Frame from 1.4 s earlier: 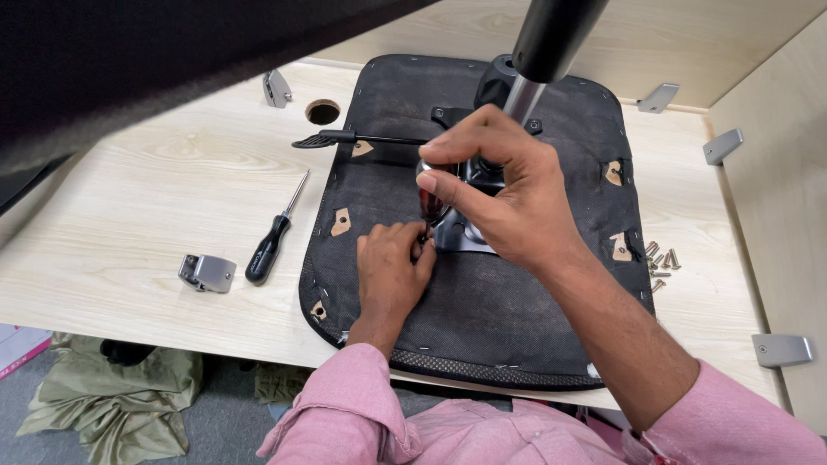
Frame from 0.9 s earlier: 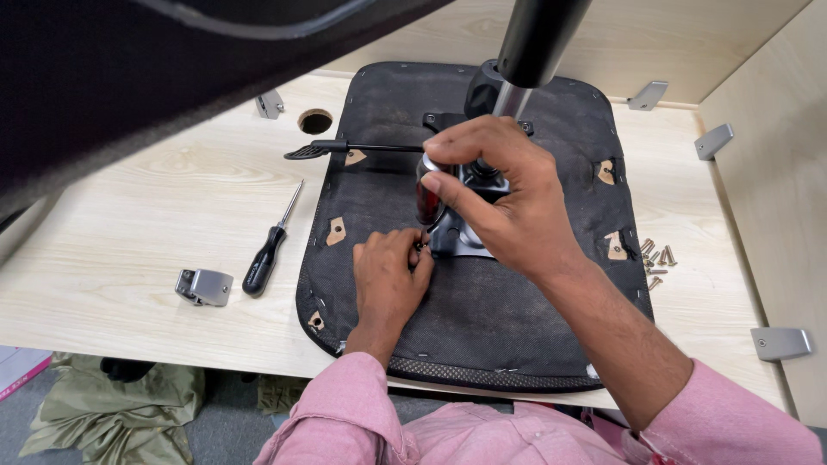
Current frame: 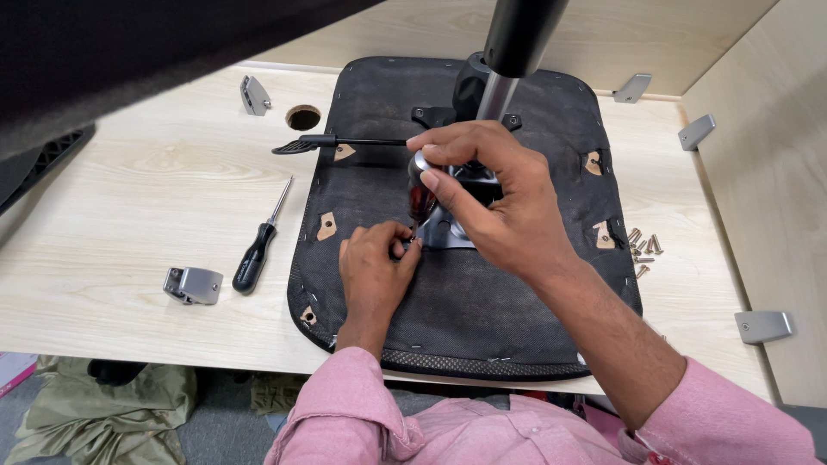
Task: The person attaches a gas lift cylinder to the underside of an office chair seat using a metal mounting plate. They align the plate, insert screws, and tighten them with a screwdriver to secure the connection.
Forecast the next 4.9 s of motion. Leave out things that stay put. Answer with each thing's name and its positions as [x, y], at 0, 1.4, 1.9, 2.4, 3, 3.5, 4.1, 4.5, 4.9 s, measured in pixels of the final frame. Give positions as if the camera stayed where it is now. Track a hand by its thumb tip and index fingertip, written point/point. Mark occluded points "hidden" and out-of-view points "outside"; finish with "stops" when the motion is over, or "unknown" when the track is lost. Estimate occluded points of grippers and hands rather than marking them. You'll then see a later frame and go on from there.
red-handled screwdriver: [421, 199] [417, 192] [403, 195] [407, 191] [412, 192] [410, 196] [430, 195] [435, 190] [423, 189]
right hand: [426, 177]/[432, 168] [429, 180]/[430, 165] [410, 189]/[392, 159] [417, 180]/[402, 148] [421, 176]/[406, 151] [405, 177]/[398, 152] [425, 172]/[419, 147] [430, 168]/[423, 140] [434, 168]/[410, 132]

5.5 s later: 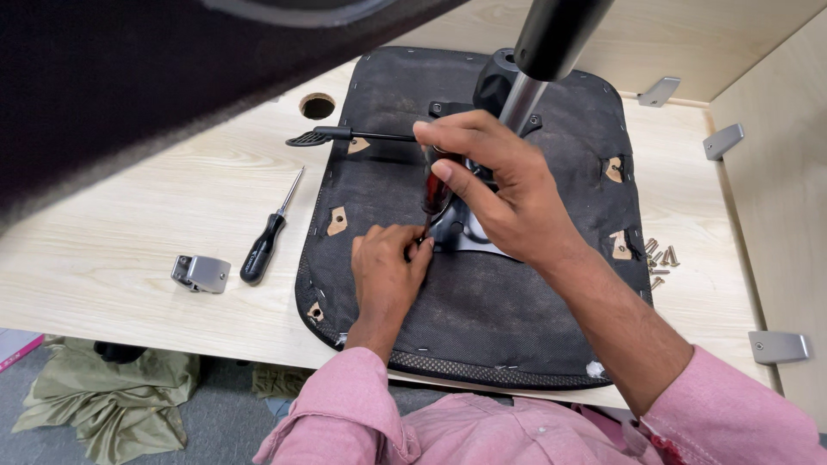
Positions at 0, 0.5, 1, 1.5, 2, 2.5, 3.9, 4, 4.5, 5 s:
right hand: [436, 168]/[419, 132] [438, 167]/[420, 131] [444, 162]/[422, 118] [460, 160]/[438, 114] [440, 174]/[420, 132] [440, 173]/[429, 136] [451, 164]/[438, 118] [445, 171]/[439, 131] [443, 167]/[422, 130] [460, 168]/[424, 121]

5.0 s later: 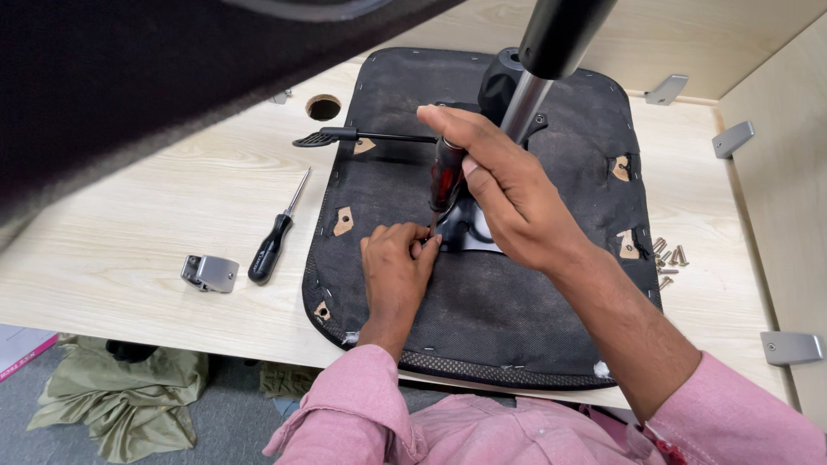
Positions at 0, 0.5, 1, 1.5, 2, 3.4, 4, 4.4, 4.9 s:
red-handled screwdriver: [443, 181] [445, 191] [441, 194] [449, 191] [439, 194] [465, 190] [444, 191] [449, 178] [462, 188]
right hand: [466, 164]/[431, 117] [447, 172]/[431, 124] [438, 176]/[427, 137] [442, 166]/[438, 135] [429, 172]/[414, 131] [462, 177]/[464, 133] [436, 168]/[427, 133] [460, 159]/[442, 103] [470, 178]/[454, 118]

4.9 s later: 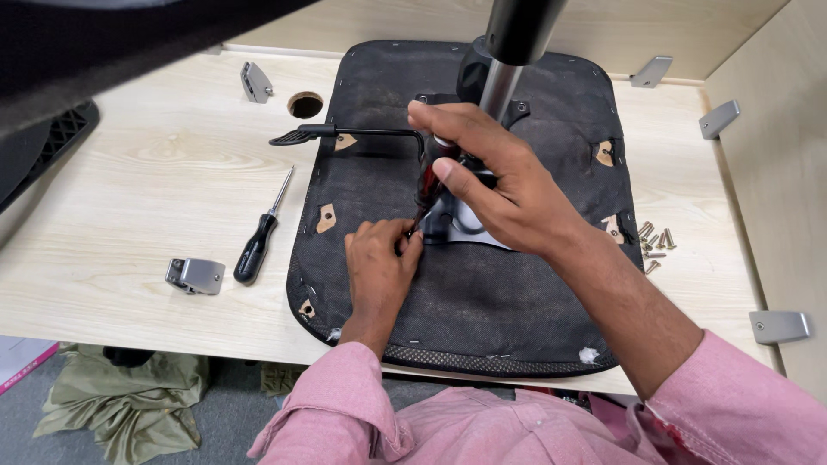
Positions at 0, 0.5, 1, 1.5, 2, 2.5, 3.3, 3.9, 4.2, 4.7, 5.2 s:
red-handled screwdriver: [430, 181] [416, 183] [424, 181] [419, 175] [413, 174] [410, 175] [424, 199] [420, 183] [419, 186] [404, 182] [420, 191]
right hand: [439, 171]/[417, 111] [404, 167]/[385, 119] [401, 169]/[397, 126] [400, 186]/[379, 131] [408, 179]/[382, 115] [389, 191]/[382, 140] [397, 167]/[435, 193] [393, 88]/[420, 147] [420, 83]/[412, 147] [359, 97]/[378, 156] [397, 148]/[424, 185]

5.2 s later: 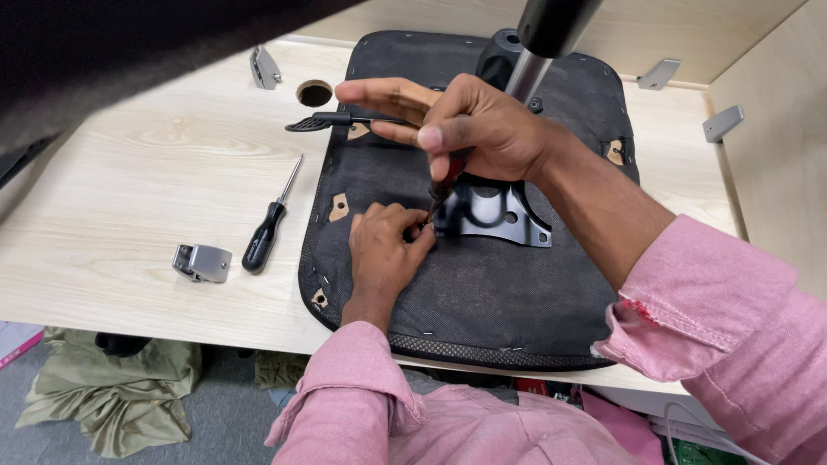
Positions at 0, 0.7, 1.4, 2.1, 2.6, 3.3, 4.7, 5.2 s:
red-handled screwdriver: [447, 178] [441, 179] [448, 165] [410, 177] [425, 164] [421, 167] [412, 166] [420, 170]
right hand: [429, 133]/[448, 173] [456, 59]/[463, 144] [460, 124]/[442, 96] [414, 185]/[372, 118] [403, 170]/[406, 125] [410, 175]/[406, 126] [397, 172]/[376, 121] [419, 158]/[387, 113]

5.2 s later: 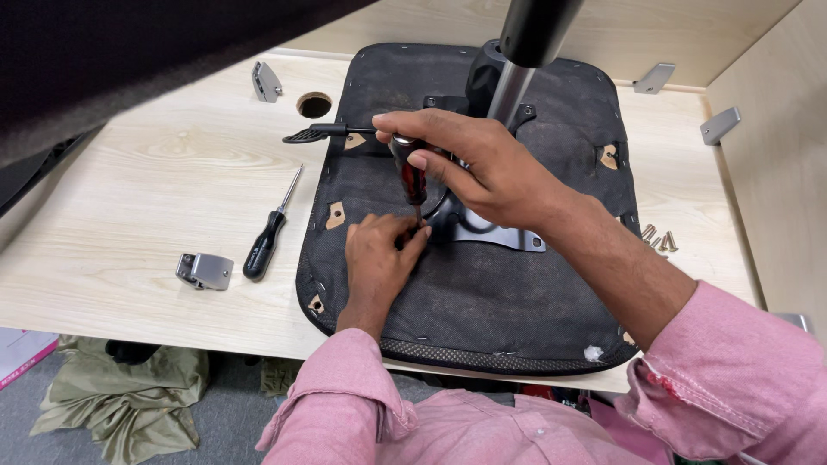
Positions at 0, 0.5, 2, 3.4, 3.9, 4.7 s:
red-handled screwdriver: [412, 173] [414, 175] [437, 183] [408, 188] [415, 177] [405, 177]
right hand: [411, 162]/[379, 120] [394, 181]/[394, 133] [418, 172]/[424, 151] [406, 182]/[383, 143] [418, 161]/[388, 106] [385, 182]/[368, 136]

